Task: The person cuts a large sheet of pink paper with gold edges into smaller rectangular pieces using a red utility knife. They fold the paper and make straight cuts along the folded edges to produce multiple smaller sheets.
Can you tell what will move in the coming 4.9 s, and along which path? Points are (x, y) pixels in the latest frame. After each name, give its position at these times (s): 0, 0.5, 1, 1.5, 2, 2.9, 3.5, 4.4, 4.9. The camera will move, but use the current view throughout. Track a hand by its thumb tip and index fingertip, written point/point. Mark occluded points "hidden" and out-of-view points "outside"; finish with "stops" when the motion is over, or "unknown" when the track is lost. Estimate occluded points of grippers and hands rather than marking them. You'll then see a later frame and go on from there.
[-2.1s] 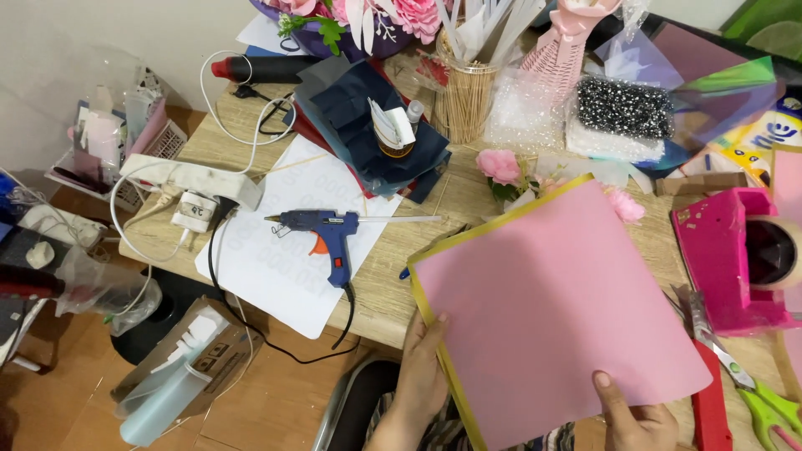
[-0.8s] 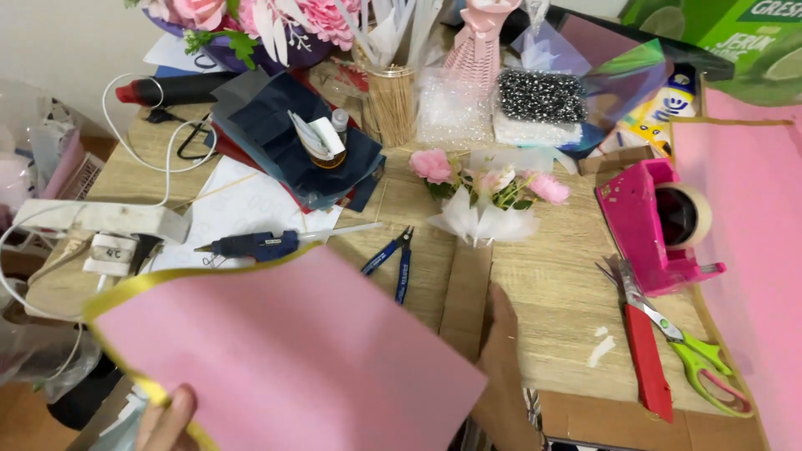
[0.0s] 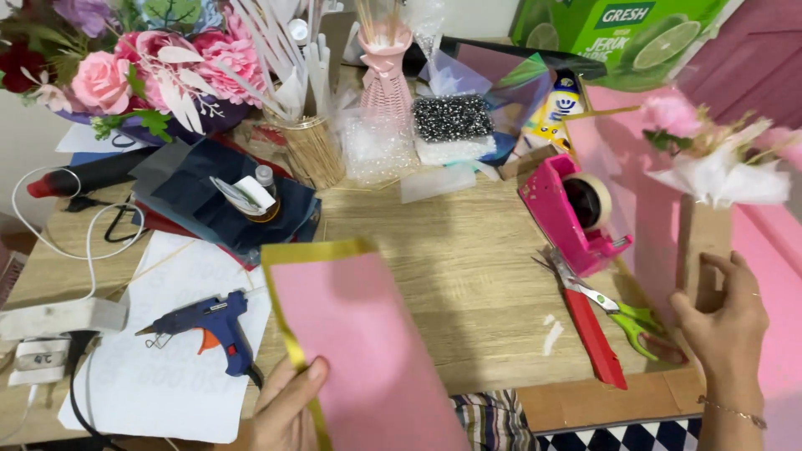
pink paper sheet with gold edges: (357, 351) (466, 318) (450, 322) (444, 310) (446, 304) (443, 276) (439, 276) (445, 296) (443, 296)
small pink flower bouquet on cardboard base: (714, 207) (591, 196) stops
blue-handled cutting pliers: (338, 299) (338, 299) (331, 296) (326, 294) (309, 290) (293, 279) stops
left hand: (319, 366)/(326, 334) (395, 291)/(399, 294) (368, 295)/(375, 290) (365, 286)/(364, 260) (365, 285)/(364, 263) (365, 299)/(362, 285) (360, 306)/(348, 277) (360, 319)/(352, 287) (372, 311)/(358, 285)
right hand: (679, 302)/(705, 261) (596, 349)/(589, 325) (530, 338)/(536, 302) (511, 328)/(526, 288) (516, 318)/(524, 271) (511, 307)/(529, 266) (511, 306)/(527, 266) (519, 316)/(529, 280) (518, 315)/(529, 278)

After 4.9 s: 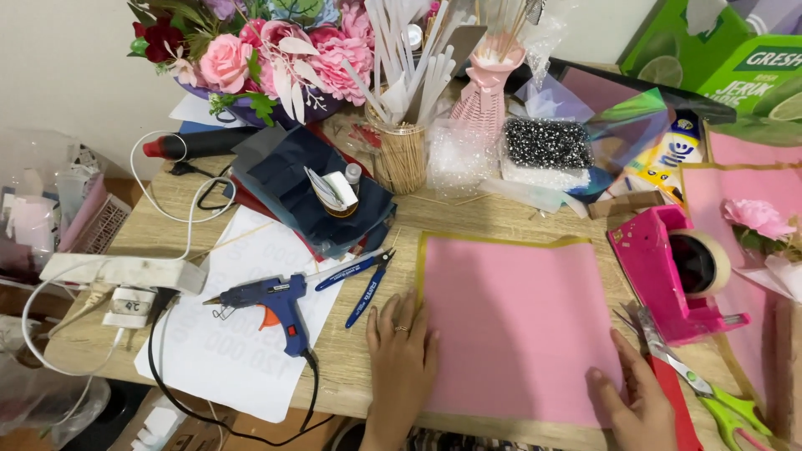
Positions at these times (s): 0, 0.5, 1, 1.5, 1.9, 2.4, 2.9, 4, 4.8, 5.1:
left hand: (436, 331)/(426, 301) (432, 331)/(426, 302) (430, 331)/(427, 303) (429, 331)/(426, 301) (429, 331)/(427, 302) (420, 341)/(428, 310) (431, 347)/(429, 310) (430, 337)/(427, 304) (571, 338)/(558, 298) (577, 338)/(565, 299)
right hand: (595, 373)/(614, 334) (595, 370)/(610, 333) (595, 372)/(608, 333) (594, 374)/(608, 334) (594, 375)/(606, 335) (596, 379)/(609, 339) (599, 383)/(609, 340) (599, 382)/(613, 339) (597, 379)/(609, 338) (633, 383)/(641, 350)

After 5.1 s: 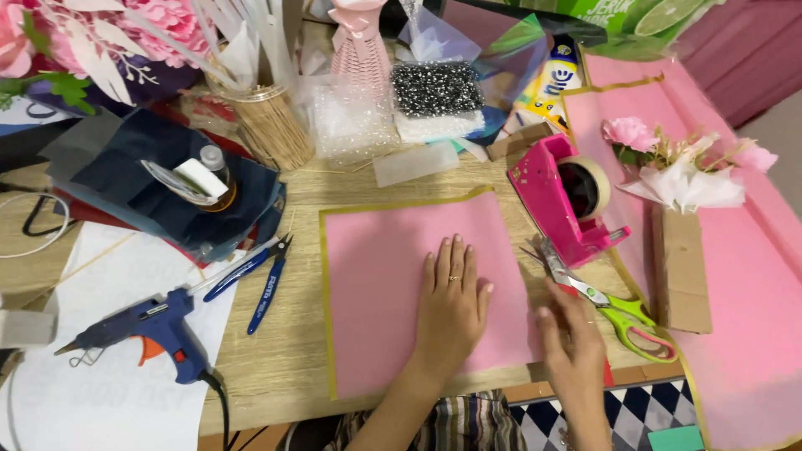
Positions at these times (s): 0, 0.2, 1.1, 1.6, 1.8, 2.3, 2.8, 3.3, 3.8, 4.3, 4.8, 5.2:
red utility knife: (570, 296) (572, 306) (551, 421) (553, 431) (562, 430) (553, 402) (559, 394) (576, 407) (574, 409) (580, 420) (572, 374) (537, 369)
right hand: (543, 313)/(547, 280) (560, 314)/(581, 281) (541, 440)/(542, 406) (544, 445)/(545, 414) (549, 442)/(553, 412) (535, 389)/(548, 376) (543, 393)/(554, 380) (563, 416)/(569, 392) (563, 418)/(568, 395) (569, 431)/(570, 407) (539, 362)/(543, 349) (517, 362)/(532, 360)

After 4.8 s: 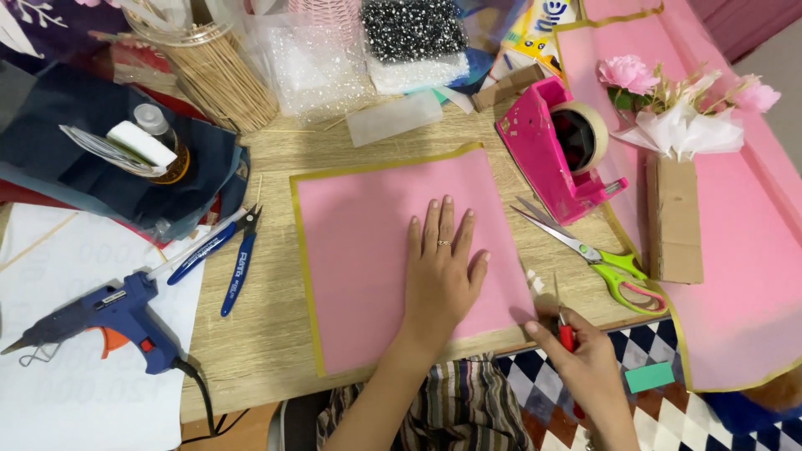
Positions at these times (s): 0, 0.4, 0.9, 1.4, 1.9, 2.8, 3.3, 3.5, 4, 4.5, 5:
pink paper sheet with gold edges: (403, 258) (402, 256) (391, 261) (381, 263) (382, 264) (386, 258) stops
red utility knife: (565, 336) (531, 332) (485, 351) (461, 357) (459, 355) (465, 394) (467, 388) (482, 383) (502, 381) (485, 375) (479, 372)
left hand: (485, 251)/(472, 214) (495, 252)/(466, 214) (454, 248)/(432, 192) (417, 242)/(408, 194) (421, 245)/(425, 213) (431, 244)/(427, 212) (445, 251)/(432, 211) (452, 256)/(440, 214) (448, 254)/(441, 222) (449, 256)/(440, 217) (454, 260)/(442, 218)
right hand: (531, 324)/(535, 310) (509, 326)/(524, 323) (470, 338)/(473, 318) (449, 350)/(444, 331) (441, 349)/(441, 328) (466, 411)/(463, 385) (464, 405)/(469, 377) (475, 398)/(484, 373) (496, 396)/(496, 329) (483, 386)/(470, 325) (476, 385)/(465, 325)

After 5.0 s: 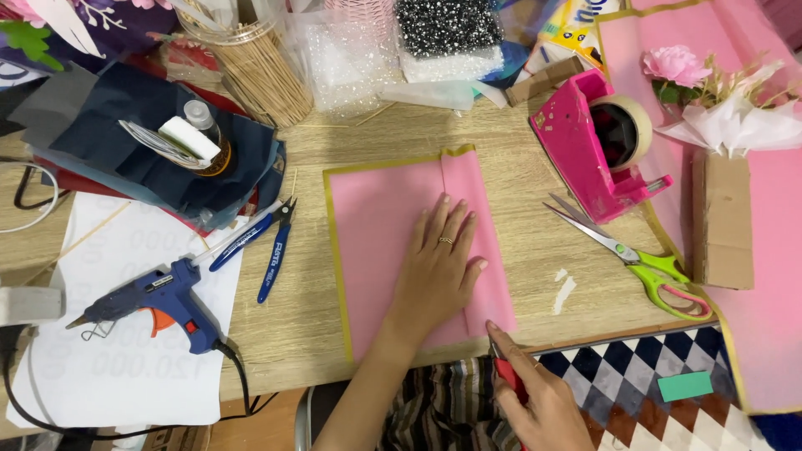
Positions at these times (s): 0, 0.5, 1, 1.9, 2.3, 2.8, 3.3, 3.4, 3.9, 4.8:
pink paper sheet with gold edges: (416, 253) (415, 252) (415, 251) (416, 251) (416, 250) (415, 251) (415, 254) (415, 253) (404, 257) (378, 269)
narrow translucent pink paper piece: hidden hidden hidden hidden hidden hidden hidden hidden (482, 250) (455, 253)
red utility knife: (506, 372) (522, 372) (522, 369) (546, 386) (539, 362) (539, 344) (526, 296) (524, 283) (505, 185) (547, 218)
left hand: (484, 258)/(473, 216) (500, 282)/(472, 214) (500, 285)/(476, 218) (501, 287)/(477, 219) (499, 287)/(477, 220) (499, 297)/(474, 219) (500, 299)/(470, 216) (499, 299)/(470, 216) (500, 302)/(470, 215) (415, 247)/(398, 203)
right hand: (503, 384)/(493, 324) (512, 377)/(520, 329) (513, 375)/(513, 319) (538, 402)/(541, 357) (534, 379)/(531, 333) (528, 356)/(530, 321) (512, 304)/(518, 276) (510, 290)/(516, 264) (492, 184)/(506, 160) (527, 265)/(530, 232)

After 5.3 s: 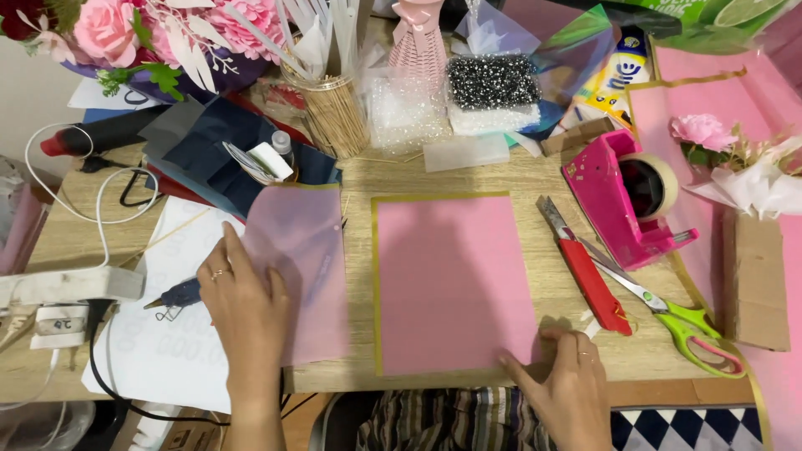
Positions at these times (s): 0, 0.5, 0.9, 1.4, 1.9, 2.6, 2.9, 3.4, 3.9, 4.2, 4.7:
pink paper sheet with gold edges: (451, 283) (447, 282) (433, 281) (487, 268) (458, 282) (454, 275) (454, 274) (464, 285) (466, 279) stops
red utility knife: (586, 272) (586, 272) (586, 272) (586, 272) (586, 272) (586, 272) (586, 272) (569, 267) (579, 445) (554, 425) (575, 418)
left hand: (269, 270)/(236, 228) (411, 337)/(395, 298) (409, 337)/(392, 298) (439, 341)/(430, 307) (444, 336)/(436, 294) (445, 335)/(435, 295) (457, 337)/(455, 290) (468, 349)/(462, 294) (475, 295)/(460, 268) (486, 294)/(458, 262) (487, 295)/(477, 257)
right hand: (504, 358)/(546, 338) (498, 351)/(531, 338) (464, 340)/(504, 298) (528, 324)/(534, 355) (504, 364)/(477, 317) (498, 367)/(463, 321) (490, 371)/(457, 325) (563, 280)/(580, 245) outside/(573, 423) (542, 437)/(552, 402) (563, 435)/(567, 398)

